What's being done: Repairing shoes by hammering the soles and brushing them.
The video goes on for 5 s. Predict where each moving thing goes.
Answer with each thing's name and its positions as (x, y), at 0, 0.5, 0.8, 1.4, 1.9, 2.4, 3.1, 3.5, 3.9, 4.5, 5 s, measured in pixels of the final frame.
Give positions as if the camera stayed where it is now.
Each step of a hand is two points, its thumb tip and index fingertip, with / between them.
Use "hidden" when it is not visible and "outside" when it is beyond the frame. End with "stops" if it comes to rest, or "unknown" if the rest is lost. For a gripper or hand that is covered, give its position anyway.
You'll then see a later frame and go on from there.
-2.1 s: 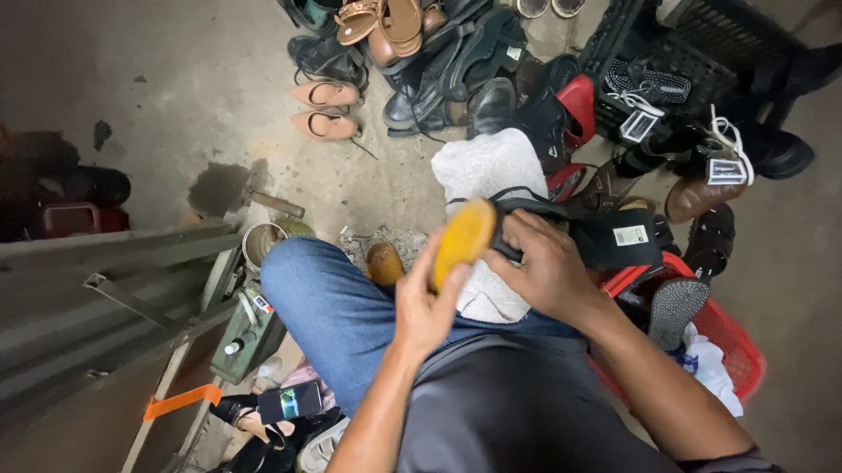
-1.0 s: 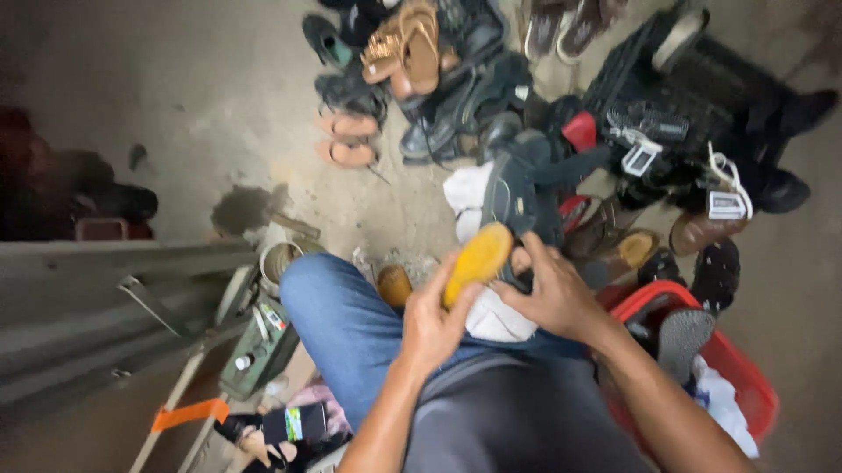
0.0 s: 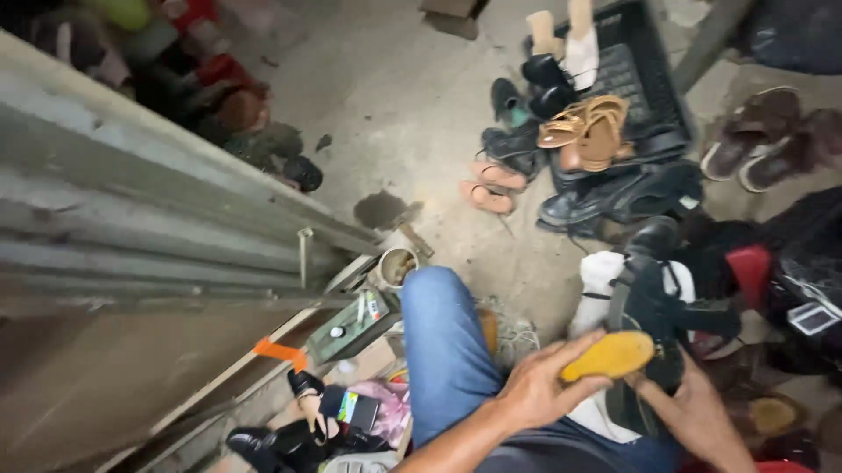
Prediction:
yellow wooden shoe brush: (609, 356) (592, 317) (582, 302) (594, 297) (566, 337) (598, 344) (587, 302) (580, 318) (590, 314) (610, 319) (589, 281)
dark suede lace-up shoe: (651, 335) (641, 365) (638, 370) (629, 352) (615, 333) (620, 348) (635, 366) (638, 340) (646, 338) (648, 336) (628, 332)
left hand: (599, 387)/(597, 334) (586, 342)/(578, 296) (573, 324)/(564, 283) (594, 320)/(584, 282) (551, 363)/(561, 322) (586, 366)/(589, 323) (579, 326)/(573, 283) (576, 345)/(568, 301) (587, 337)/(577, 295) (603, 342)/(597, 299) (587, 300)/(572, 262)
right hand: (635, 384)/(641, 349) (626, 383)/(631, 364) (631, 396)/(633, 366) (604, 375)/(605, 355) (606, 391)/(595, 365) (605, 389)/(600, 351) (634, 407)/(642, 381) (660, 367)/(663, 345) (691, 377)/(665, 341) (679, 325)/(656, 315) (655, 313)/(634, 312)

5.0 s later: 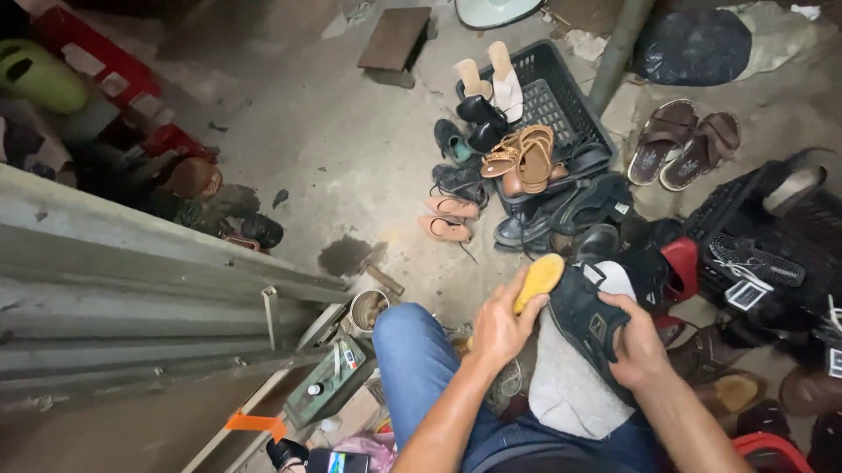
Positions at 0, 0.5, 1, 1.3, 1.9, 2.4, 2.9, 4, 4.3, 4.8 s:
yellow wooden shoe brush: (539, 281) (553, 299) (545, 289) (546, 286) (564, 314) (572, 331) (559, 321) (559, 314) (567, 323) (524, 312)
dark suede lace-up shoe: (588, 321) (594, 317) (584, 308) (580, 312) (570, 290) (570, 298) (573, 294) (557, 286) (558, 291) (542, 294)
left hand: (541, 299)/(523, 267) (552, 320)/(540, 279) (546, 310)/(532, 274) (549, 305)/(536, 270) (565, 332)/(563, 297) (569, 354)/(565, 314) (554, 344)/(551, 312) (554, 335)/(555, 299) (559, 345)/(561, 311) (523, 334)/(515, 298)
right hand: (606, 298)/(588, 301) (602, 278)/(584, 273) (599, 277)/(583, 269) (600, 275)/(575, 277) (633, 261)/(564, 261) (624, 277)/(568, 285) (625, 279)/(594, 277) (613, 273)/(570, 283) (612, 274)/(563, 277) (581, 274)/(539, 286)

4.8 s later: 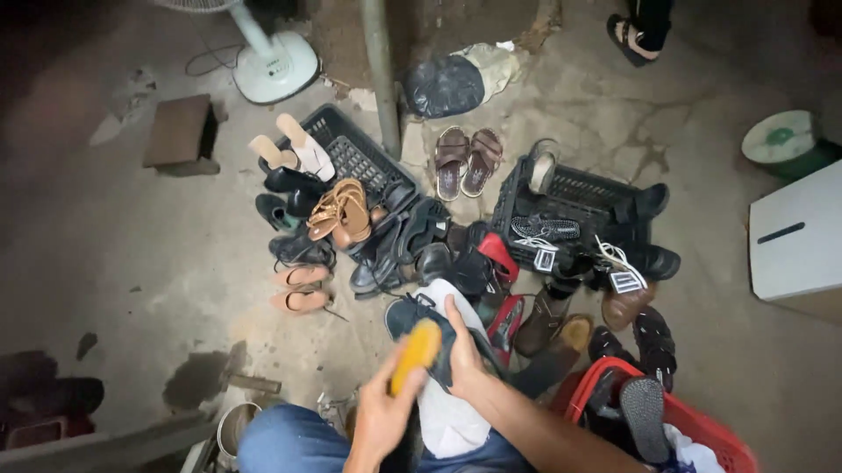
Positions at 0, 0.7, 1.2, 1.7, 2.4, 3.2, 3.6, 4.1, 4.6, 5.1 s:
yellow wooden shoe brush: (417, 355) (429, 340) (426, 326) (404, 314) (424, 329) (390, 352) (371, 359) (375, 366) (400, 359) (381, 356)
dark suede lace-up shoe: (428, 331) (468, 337) (463, 336) (451, 340) (458, 352) (460, 361) (457, 362) (465, 362) (486, 361) (472, 346)
left hand: (421, 377)/(406, 345) (432, 363)/(418, 328) (431, 348)/(412, 315) (410, 331)/(387, 305) (429, 349)/(409, 316) (399, 369)/(375, 350) (390, 373)/(362, 363) (389, 382)/(356, 366) (409, 378)/(388, 356) (388, 372)/(368, 351)
right hand: (452, 301)/(424, 325) (489, 289)/(454, 305) (481, 291)/(454, 302) (470, 300)/(438, 314) (471, 317)/(443, 318) (437, 339)/(427, 348) (425, 351)/(414, 356) (434, 358)/(425, 358) (444, 360)/(438, 353) (447, 354)/(445, 352)

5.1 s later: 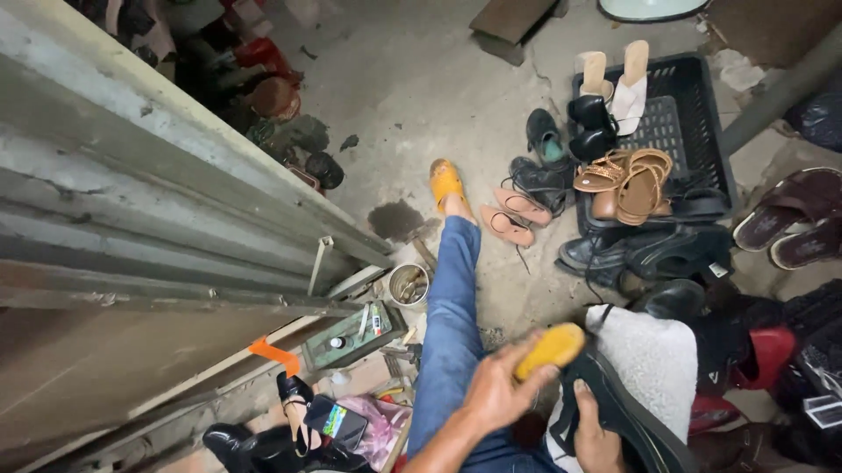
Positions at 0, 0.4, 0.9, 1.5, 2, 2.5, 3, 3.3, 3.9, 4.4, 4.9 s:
yellow wooden shoe brush: (550, 351) (561, 357) (541, 341) (544, 341) (559, 363) (573, 371) (547, 358) (555, 365) (577, 402) (571, 367) (588, 390)
dark suede lace-up shoe: (612, 410) (623, 409) (620, 406) (630, 415) (634, 423) (629, 433) (610, 413) (626, 409) (630, 386) (608, 431) (616, 444)
left hand: (548, 372)/(537, 332) (559, 379)/(549, 339) (539, 362)/(530, 325) (545, 360)/(535, 325) (558, 386)/(549, 346) (567, 396)/(564, 352) (542, 379)/(534, 341) (553, 387)/(544, 349) (572, 427)/(571, 378) (569, 390)/(559, 346) (587, 411)/(586, 372)
right hand: (581, 392)/(575, 385) (589, 383)/(582, 374) (588, 388)/(585, 379) (601, 395)/(590, 387) (605, 400)/(598, 393) (565, 400)/(571, 422) (544, 405)/(552, 398) (561, 411)/(566, 415) (642, 399)/(636, 386) (658, 400)/(611, 372) (678, 410)/(614, 378)

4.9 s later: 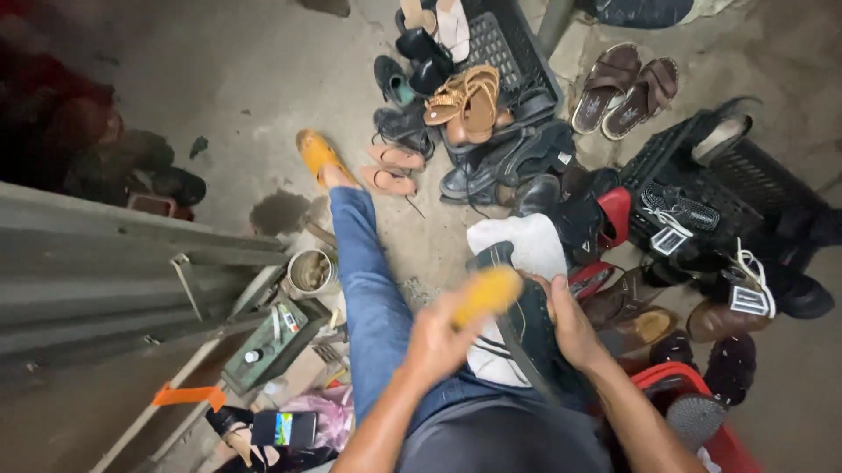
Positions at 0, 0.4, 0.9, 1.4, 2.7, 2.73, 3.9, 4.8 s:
yellow wooden shoe brush: (485, 297) (472, 283) (468, 277) (497, 299) (472, 290) (471, 287) (496, 320) (498, 314)
dark suede lace-up shoe: (529, 328) (530, 328) (526, 325) (566, 307) (549, 252) (548, 255) (555, 258) (532, 294)
left hand: (491, 315)/(479, 283) (479, 301)/(460, 271) (473, 293)/(458, 272) (496, 323)/(489, 289) (472, 309)/(462, 283) (474, 310)/(464, 283) (497, 346)/(487, 301) (494, 337)/(491, 298)
right hand: (559, 274)/(508, 275) (554, 275)/(506, 278) (512, 298)/(511, 294) (546, 323)/(561, 300) (510, 325)/(524, 306) (510, 330)/(523, 310) (562, 288)/(560, 282) (560, 310)/(545, 287)

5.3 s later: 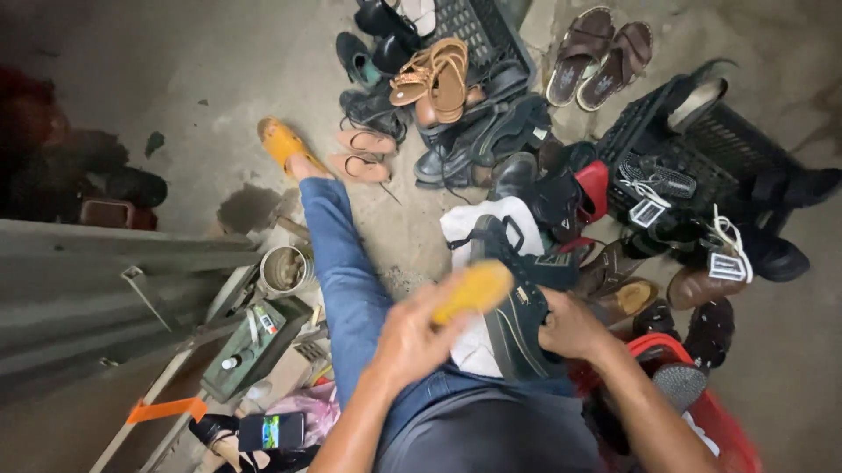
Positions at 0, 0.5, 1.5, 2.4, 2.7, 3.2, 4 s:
yellow wooden shoe brush: (472, 293) (466, 284) (440, 265) (439, 281) (437, 293) (454, 325) (402, 251)
dark suede lace-up shoe: (516, 300) (520, 310) (498, 266) (511, 260) (513, 294) (472, 287) (441, 260)
left hand: (473, 318)/(463, 276) (466, 307)/(454, 268) (443, 288)/(426, 257) (442, 307)/(431, 264) (439, 322)/(426, 280) (460, 346)/(441, 307) (413, 270)/(385, 242)
right hand: (538, 321)/(515, 299) (530, 328)/(533, 292) (503, 305)/(500, 292) (542, 246)/(506, 241) (539, 260)/(496, 264) (492, 247)/(458, 255) (445, 244)/(443, 260)

